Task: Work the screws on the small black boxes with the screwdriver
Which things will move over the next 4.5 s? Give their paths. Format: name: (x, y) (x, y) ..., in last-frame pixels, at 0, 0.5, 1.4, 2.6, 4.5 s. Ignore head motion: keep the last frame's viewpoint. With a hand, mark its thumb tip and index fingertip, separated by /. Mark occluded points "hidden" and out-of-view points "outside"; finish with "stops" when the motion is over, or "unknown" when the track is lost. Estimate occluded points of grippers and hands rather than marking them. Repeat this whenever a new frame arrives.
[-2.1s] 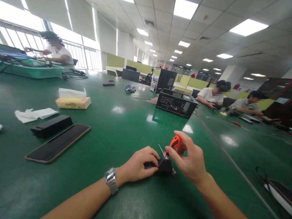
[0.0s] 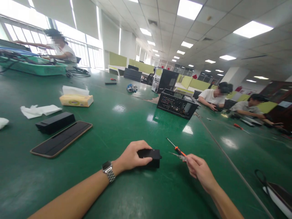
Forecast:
orange-handled screwdriver: (179, 151) (179, 151) (179, 151) (179, 151) (189, 151)
clear tester screwdriver: (181, 157) (178, 162) (174, 173) (177, 172) (178, 180)
small black box: (149, 158) (151, 163) (154, 166) (27, 143) (27, 143)
left hand: (152, 159)/(152, 152) (154, 169)/(156, 158) (158, 173)/(159, 159) outside/(156, 199) unknown
right hand: (189, 156)/(184, 161) (182, 163)/(181, 163) (169, 171)/(173, 180) (177, 194)/(175, 184) (192, 154)/(193, 152)

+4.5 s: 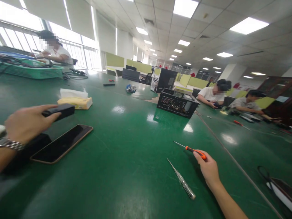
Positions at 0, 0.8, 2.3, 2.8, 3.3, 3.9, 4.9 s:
orange-handled screwdriver: (192, 150) (176, 136) (165, 142) (179, 160) (182, 155) stops
clear tester screwdriver: (182, 181) (182, 181) (182, 181) (182, 181) (181, 174) (177, 169) (179, 174)
small black box: hidden (158, 158) (157, 160) (150, 159) (151, 163) (152, 163) (137, 148)
right hand: (195, 153)/(196, 152) (182, 125)/(179, 133) (176, 125)/(171, 133) (177, 165)/(178, 163) (182, 175)/(178, 175) (182, 174)/(177, 170) (177, 177)/(175, 167)

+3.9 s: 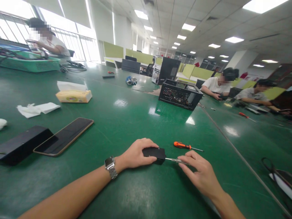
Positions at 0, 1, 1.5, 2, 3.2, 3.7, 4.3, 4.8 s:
orange-handled screwdriver: (187, 147) (187, 147) (187, 147) (183, 145) (175, 128) (177, 127) (173, 133) (168, 137)
small black box: (23, 145) (23, 145) (23, 145) (97, 137) (157, 151) stops
small black box: (153, 155) (139, 140) (62, 117) (59, 117) stops
left hand: (156, 159)/(160, 149) (137, 144)/(138, 132) (81, 111)/(73, 109) (100, 142)/(100, 125) (160, 156)/(164, 146) (160, 156)/(163, 146) (160, 158)/(162, 147) (160, 159)/(161, 148)
right hand: (184, 165)/(179, 161) (178, 167)/(177, 159) (185, 159)/(184, 151) (188, 147)/(180, 143) (171, 133)/(170, 130) (174, 132)/(172, 129) (168, 134)/(168, 134) (159, 142)/(165, 144)

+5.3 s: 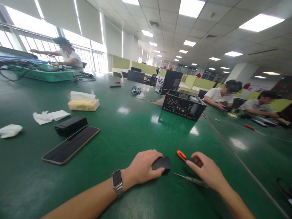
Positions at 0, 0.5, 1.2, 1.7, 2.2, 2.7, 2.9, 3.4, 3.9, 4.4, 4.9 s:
orange-handled screwdriver: (186, 159) (195, 180) (195, 180) (195, 180) (195, 180) (195, 180) (195, 180) (194, 168) (188, 137) (182, 142) (185, 145)
clear tester screwdriver: (190, 179) (188, 173) hidden hidden (177, 161) (196, 162) (190, 160) stops
small black box: (159, 165) (159, 165) (160, 171) (161, 169) (150, 165) (113, 159) (96, 156) (41, 147) stops
small black box: (71, 127) (71, 127) (71, 127) (71, 127) (71, 127) (71, 127) (71, 127) (79, 115) (164, 166) (163, 168) (162, 168)
left hand: (163, 170)/(164, 159) (161, 168)/(164, 158) (165, 180)/(164, 164) (166, 179)/(159, 162) (152, 173)/(150, 154) unknown
right hand: (187, 162)/(189, 163) (187, 175)/(186, 179) (167, 179)/(166, 160) (160, 180)/(161, 164) (173, 173)/(173, 158) (197, 163)/(194, 159) (193, 160)/(193, 155) (192, 166)/(190, 162) (190, 132)/(189, 130) (182, 140)/(183, 137) (183, 141)/(189, 139)

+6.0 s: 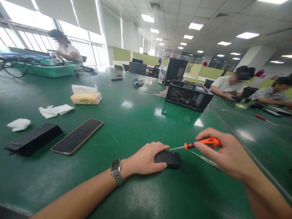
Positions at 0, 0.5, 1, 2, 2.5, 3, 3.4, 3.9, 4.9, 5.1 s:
orange-handled screwdriver: (196, 145) (182, 163) stops
clear tester screwdriver: (206, 160) (204, 159) (197, 164) (195, 164) (191, 167) (189, 159) (185, 160) (184, 163) (198, 157) (206, 149)
small black box: (167, 159) (164, 155) (168, 162) (167, 163) (167, 163) (169, 159) (171, 160) (169, 159) (159, 160) (126, 126)
left hand: (169, 169)/(173, 150) (169, 159)/(169, 150) (171, 170)/(175, 157) (171, 170)/(174, 157) (173, 168)/(174, 155) (174, 169)/(174, 153) (175, 170)/(176, 151) (175, 169)/(174, 151) (168, 172)/(159, 152) (134, 129)/(130, 118)
right hand: (194, 142)/(197, 143) (206, 159)/(206, 158) (198, 164)/(195, 166) (199, 165)/(197, 166) (191, 166)/(190, 170) (191, 162)/(190, 161) (182, 164)/(182, 166) (178, 166)/(180, 165) (195, 159)/(195, 159) (202, 149)/(201, 151)

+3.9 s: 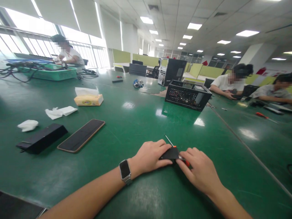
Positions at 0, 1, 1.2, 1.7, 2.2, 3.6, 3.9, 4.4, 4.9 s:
orange-handled screwdriver: (177, 150) (177, 150) (177, 150) (177, 150) (174, 145) (184, 127) (183, 127) (176, 133) (177, 136)
clear tester screwdriver: (182, 158) (196, 153) (204, 145) (194, 142) (197, 143) hidden hidden hidden hidden
small black box: (43, 138) (43, 138) (43, 138) (63, 134) (83, 130) (163, 157) stops
small black box: (168, 155) (158, 155) (126, 124) (78, 116) (70, 119) stops
left hand: (173, 164)/(172, 147) (167, 166)/(158, 149) (134, 127)/(131, 117) (95, 111)/(84, 107) (91, 133)/(83, 119) (168, 163)/(170, 150) (169, 164)/(171, 149) (169, 166)/(171, 151) (169, 166)/(170, 151)
right hand: (177, 161)/(179, 161) (193, 155)/(193, 155) (200, 146)/(200, 147) (197, 145)/(196, 142) (171, 149)/(171, 147) (182, 126)/(182, 128) (182, 126)/(182, 128) (178, 135)/(180, 125) (180, 128)/(188, 132)

